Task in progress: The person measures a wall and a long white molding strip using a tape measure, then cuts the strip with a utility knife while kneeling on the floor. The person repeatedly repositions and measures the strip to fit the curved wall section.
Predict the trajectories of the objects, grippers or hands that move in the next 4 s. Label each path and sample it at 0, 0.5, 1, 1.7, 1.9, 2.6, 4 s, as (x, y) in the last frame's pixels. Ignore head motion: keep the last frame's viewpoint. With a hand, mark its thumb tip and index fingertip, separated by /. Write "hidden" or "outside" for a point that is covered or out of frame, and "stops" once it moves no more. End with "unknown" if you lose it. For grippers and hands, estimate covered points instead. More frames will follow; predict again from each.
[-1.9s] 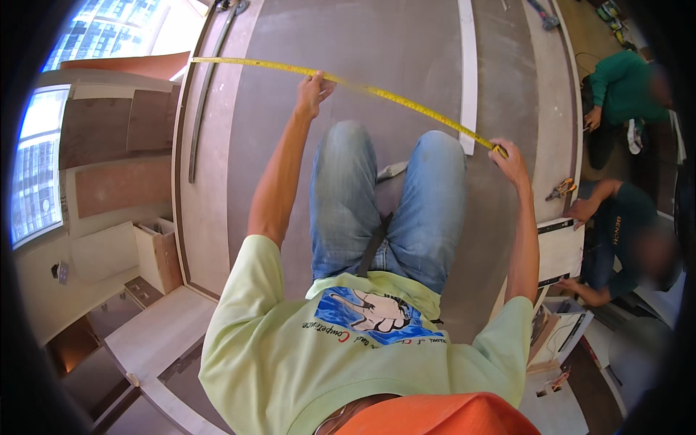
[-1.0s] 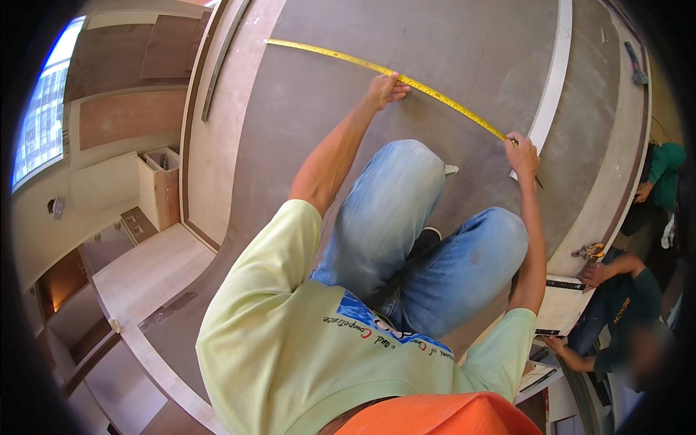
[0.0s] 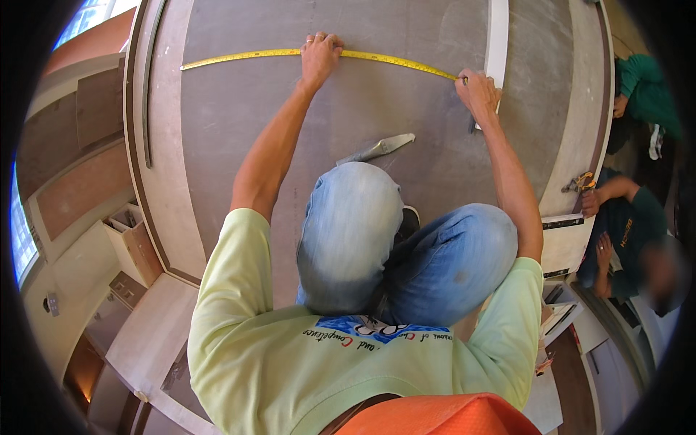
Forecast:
right hand: (462, 82)/(463, 78) (451, 89)/(464, 72) (448, 88)/(460, 70) unknown

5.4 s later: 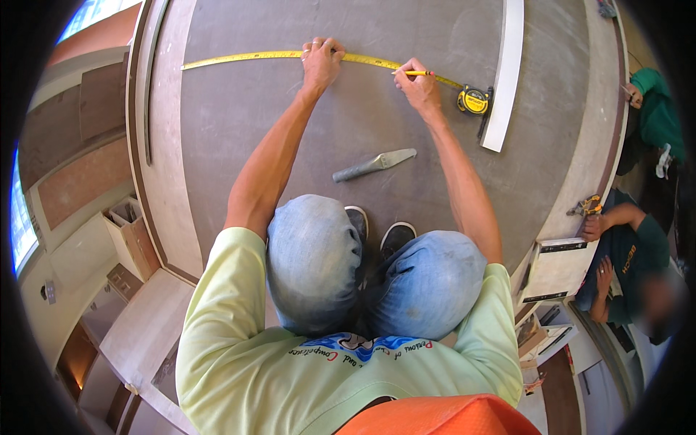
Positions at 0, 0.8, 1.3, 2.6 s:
yellow pencil: (414, 73) (445, 80) (447, 96) (459, 217)
left hand: (340, 54)/(339, 49) (334, 47)/(331, 43) (315, 63)/(312, 61) (387, 146)/(396, 135)
right hand: (396, 72)/(399, 75) (439, 84)/(447, 70) (438, 101)/(448, 83) (451, 214)/(476, 208)

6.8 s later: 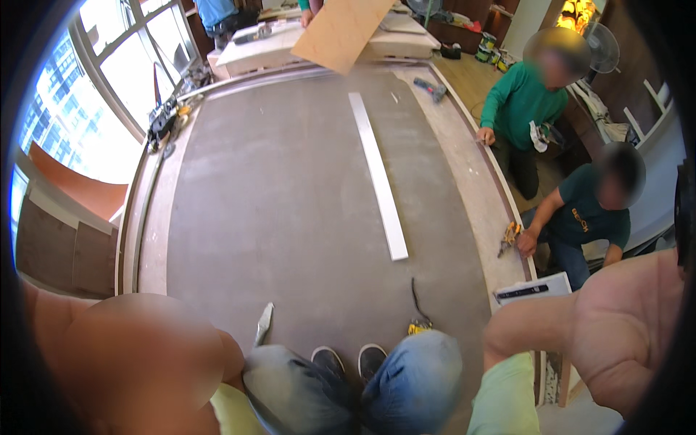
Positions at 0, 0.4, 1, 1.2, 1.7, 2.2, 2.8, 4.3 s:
long white molding strip: (376, 169) (376, 169) (379, 169) (377, 173) (354, 198) (296, 206) (289, 224) (309, 213)
utility knife with gray wrapped handle: (263, 325) (263, 325) (263, 325) (263, 325) (269, 318) (242, 328) (248, 328) (248, 328)

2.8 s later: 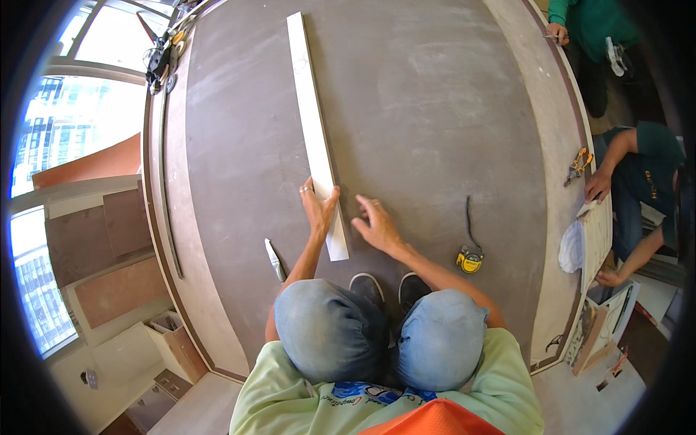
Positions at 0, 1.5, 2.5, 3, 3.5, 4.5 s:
long white molding strip: (313, 130) (337, 113) (324, 125) (322, 125) (328, 125) (329, 137)
left hand: (337, 188)/(312, 178) (357, 177)/(327, 165) (344, 181)/(317, 168) (340, 180)/(314, 166) (348, 178)/(322, 165) (346, 178)/(322, 165)
right hand: (355, 222)/(359, 197) (407, 183)/(411, 169) stops

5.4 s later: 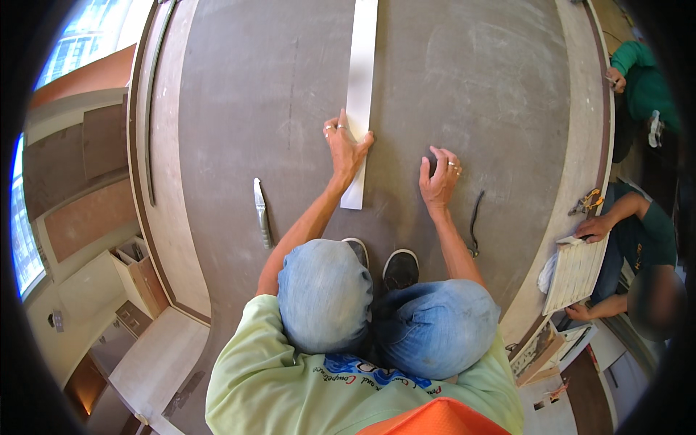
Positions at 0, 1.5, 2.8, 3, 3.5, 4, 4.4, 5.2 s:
long white molding strip: (360, 85) (360, 76) (363, 61) (363, 48) (369, 40) (363, 23) (362, 21) (368, 27)
left hand: (369, 135)/(340, 112) (368, 135)/(339, 112) (367, 138)/(337, 112) (360, 76)/(345, 53) (365, 48)/(368, 31) (356, 62)/(365, 39) (353, 66)/(361, 44) (359, 56)/(367, 35)
right hand: (426, 159)/(434, 148) (425, 160)/(433, 148) (427, 162)/(434, 149) (454, 123)/(463, 115) (458, 125)/(464, 120) (453, 133)/(459, 128) (451, 139)/(458, 133) (455, 131)/(465, 125)

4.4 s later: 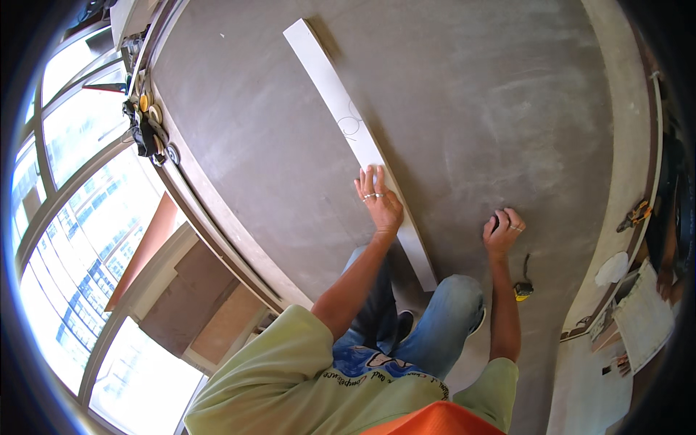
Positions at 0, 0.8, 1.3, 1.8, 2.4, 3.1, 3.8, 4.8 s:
long white molding strip: (365, 150) (376, 158) (383, 176) (374, 165) stops
utility knife with gray wrapped handle: hidden hidden hidden hidden (345, 310) (369, 419) (383, 409) (397, 384)
left hand: (384, 189)/(379, 165) (384, 175)/(378, 154) (389, 189)/(376, 154) (356, 275)/(350, 266) (353, 273)/(347, 268) (359, 362)/(357, 348) (387, 365)/(389, 354) (372, 342)/(376, 325)
right hand: (495, 215)/(499, 209) (495, 215)/(504, 207) (516, 289)/(528, 289) (485, 293)/(498, 289) (499, 282)/(513, 276) (388, 364)/(394, 360) (391, 355)/(395, 346) (394, 332)/(405, 317)

